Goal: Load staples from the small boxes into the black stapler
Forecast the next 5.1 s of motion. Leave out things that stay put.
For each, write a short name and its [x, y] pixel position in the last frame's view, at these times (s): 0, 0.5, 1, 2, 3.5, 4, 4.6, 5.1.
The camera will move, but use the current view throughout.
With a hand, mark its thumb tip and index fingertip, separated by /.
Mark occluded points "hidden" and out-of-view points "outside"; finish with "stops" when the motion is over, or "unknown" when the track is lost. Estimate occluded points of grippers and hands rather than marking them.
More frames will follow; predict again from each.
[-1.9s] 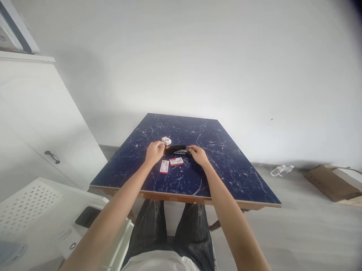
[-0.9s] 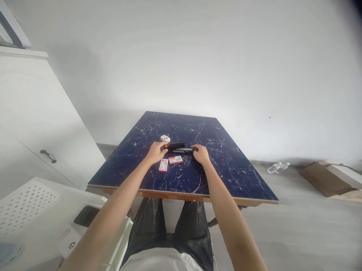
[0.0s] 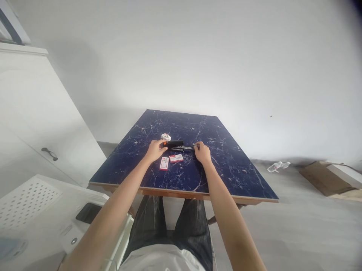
red and white staple box: [176, 158] [176, 158] [176, 158] [176, 158] [176, 158] [176, 158] [182, 165] [186, 163]
left hand: [166, 148]/[167, 142] [168, 149]/[169, 144] [168, 150]/[169, 144] [168, 150]/[168, 144] [168, 150]/[169, 142] [170, 151]/[169, 144] [158, 151]/[159, 144] [167, 155]/[167, 145]
right hand: [195, 147]/[194, 145] [194, 143]/[197, 144] [195, 144]/[197, 145] [188, 151]/[187, 150] [188, 150]/[188, 148] [183, 152]/[184, 143] [184, 161]/[187, 157] [181, 165]/[185, 157]

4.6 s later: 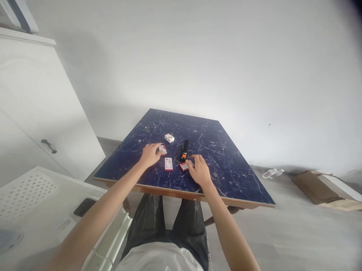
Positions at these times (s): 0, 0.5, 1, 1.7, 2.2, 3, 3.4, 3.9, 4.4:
black stapler: [185, 150] [185, 150] [185, 150] [185, 150] [188, 151] [188, 150] [187, 151] [187, 151] [196, 149]
red and white staple box: [169, 163] [169, 163] [169, 163] [168, 157] [180, 155] [180, 153] [180, 153] [180, 153] [189, 150]
red and white staple box: [185, 166] [189, 164] [192, 165] [179, 156] [180, 159] [180, 159] [180, 159] [180, 159] [189, 154]
red and white staple box: [162, 150] [168, 149] [180, 158] [179, 162] [179, 162] [179, 162] [179, 162] [179, 162] [187, 157]
small white printed box: [169, 138] [169, 138] [169, 138] [169, 138] [169, 138] [169, 138] [174, 141] [180, 146] [188, 143]
left hand: [162, 151]/[163, 144] [171, 155]/[170, 145] [179, 166]/[180, 149] [172, 163]/[171, 147] [181, 166]/[182, 144] [182, 161]/[180, 144] [176, 138]/[177, 138] [178, 162]/[179, 140] [188, 161]/[189, 145]
right hand: [187, 162]/[190, 159] [184, 166]/[189, 159] [191, 167]/[194, 156] [179, 160]/[176, 148] [194, 147]/[192, 148] [190, 154]/[191, 156] [190, 153]/[190, 153] [190, 152]/[189, 150] [196, 148]/[196, 150]

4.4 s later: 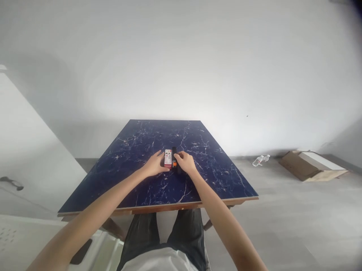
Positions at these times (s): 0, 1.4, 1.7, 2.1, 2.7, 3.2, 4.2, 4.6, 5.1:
black stapler: [175, 158] [216, 148] [216, 148] [216, 148] [216, 145] [181, 144] [138, 143] [138, 143] [142, 147]
red and white staple box: [168, 160] [211, 148] [211, 148] [211, 148] [213, 151] [177, 151] [131, 147] stops
red and white staple box: [168, 165] [209, 149] [209, 149] [209, 149] [212, 154] [177, 154] hidden hidden hidden
red and white staple box: [168, 167] [209, 154] [209, 154] [209, 154] [210, 154] [176, 154] hidden hidden hidden
small white printed box: [168, 152] [207, 143] [207, 143] [207, 144] [209, 146] [176, 144] [136, 141] stops
left hand: [169, 172]/[169, 154] [163, 154]/[167, 145] [165, 157]/[170, 153] [166, 159]/[171, 155] [162, 155]/[164, 152] [145, 153]/[143, 143] [135, 151]/[136, 147] stops
right hand: [176, 156]/[176, 158] [182, 160]/[187, 165] [176, 155]/[181, 159] [195, 141]/[193, 137] [215, 143]/[215, 149] [181, 143]/[183, 148] [147, 138]/[143, 141] [146, 140]/[142, 143] [151, 152]/[150, 150]

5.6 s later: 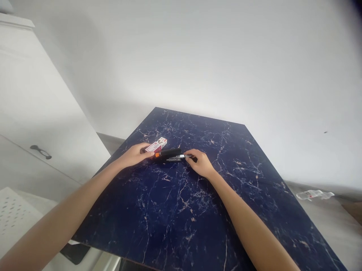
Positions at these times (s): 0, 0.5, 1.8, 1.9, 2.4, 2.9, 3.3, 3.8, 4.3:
red and white staple box: [157, 151] [157, 151] [156, 143] [158, 145] [164, 156] [168, 157] [167, 157] stops
left hand: [153, 154]/[154, 146] [148, 147]/[148, 143] [151, 147]/[155, 138] [152, 148]/[156, 139] [160, 156]/[163, 151] [164, 159]/[165, 155] [163, 158]/[162, 155] stops
right hand: [187, 159]/[183, 157] [190, 156]/[188, 153] [191, 151]/[191, 149] [191, 152]/[191, 149] [180, 147]/[182, 148] [179, 147]/[180, 151] [179, 150]/[178, 153] [177, 151]/[177, 150] [179, 148]/[178, 150]

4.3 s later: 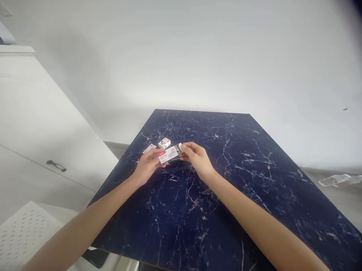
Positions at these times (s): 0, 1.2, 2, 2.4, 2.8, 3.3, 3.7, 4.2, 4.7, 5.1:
black stapler: [176, 160] [176, 160] [174, 155] [175, 154] [172, 153] [169, 150] stops
red and white staple box: [149, 149] [149, 149] [149, 149] [149, 149] [149, 149] [149, 149] [149, 149] [150, 153] [148, 152] [183, 179]
red and white staple box: [169, 154] [163, 144] [147, 156] hidden hidden hidden [141, 169] stops
left hand: [164, 156]/[165, 152] [158, 151]/[156, 143] [148, 150]/[146, 154] [166, 164]/[169, 147] [166, 160]/[166, 146] [151, 150]/[150, 144] [149, 152]/[152, 147] [154, 158]/[155, 149] [152, 152]/[153, 148] [168, 162]/[170, 153]
right hand: [181, 146]/[181, 148] [186, 149]/[184, 141] [193, 151]/[193, 145] [185, 154]/[186, 147] [176, 163]/[182, 144] [178, 164]/[176, 158] [173, 170]/[171, 170] [172, 174]/[164, 162] [175, 168]/[173, 148] [179, 161]/[176, 163]

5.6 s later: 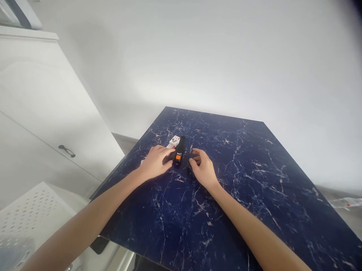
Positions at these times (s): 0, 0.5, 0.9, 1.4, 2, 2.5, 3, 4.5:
black stapler: [180, 152] [181, 150] [191, 154] [218, 194] [215, 195] [207, 176] [208, 174] [217, 172]
red and white staple box: [160, 167] [160, 167] [160, 167] [160, 167] [160, 167] [160, 167] [160, 167] [222, 190]
left hand: [171, 159]/[175, 150] [173, 145]/[173, 134] [187, 148]/[193, 141] [194, 169]/[196, 156] [188, 165]/[190, 161] [188, 167]/[191, 164] [188, 172]/[193, 171] [198, 184]/[203, 175]
right hand: [192, 159]/[192, 150] [194, 157]/[194, 148] [203, 159]/[201, 142] [225, 195]/[222, 182] [222, 198]/[216, 185] [211, 187]/[212, 171] [216, 186]/[222, 188] [215, 202]/[215, 184]

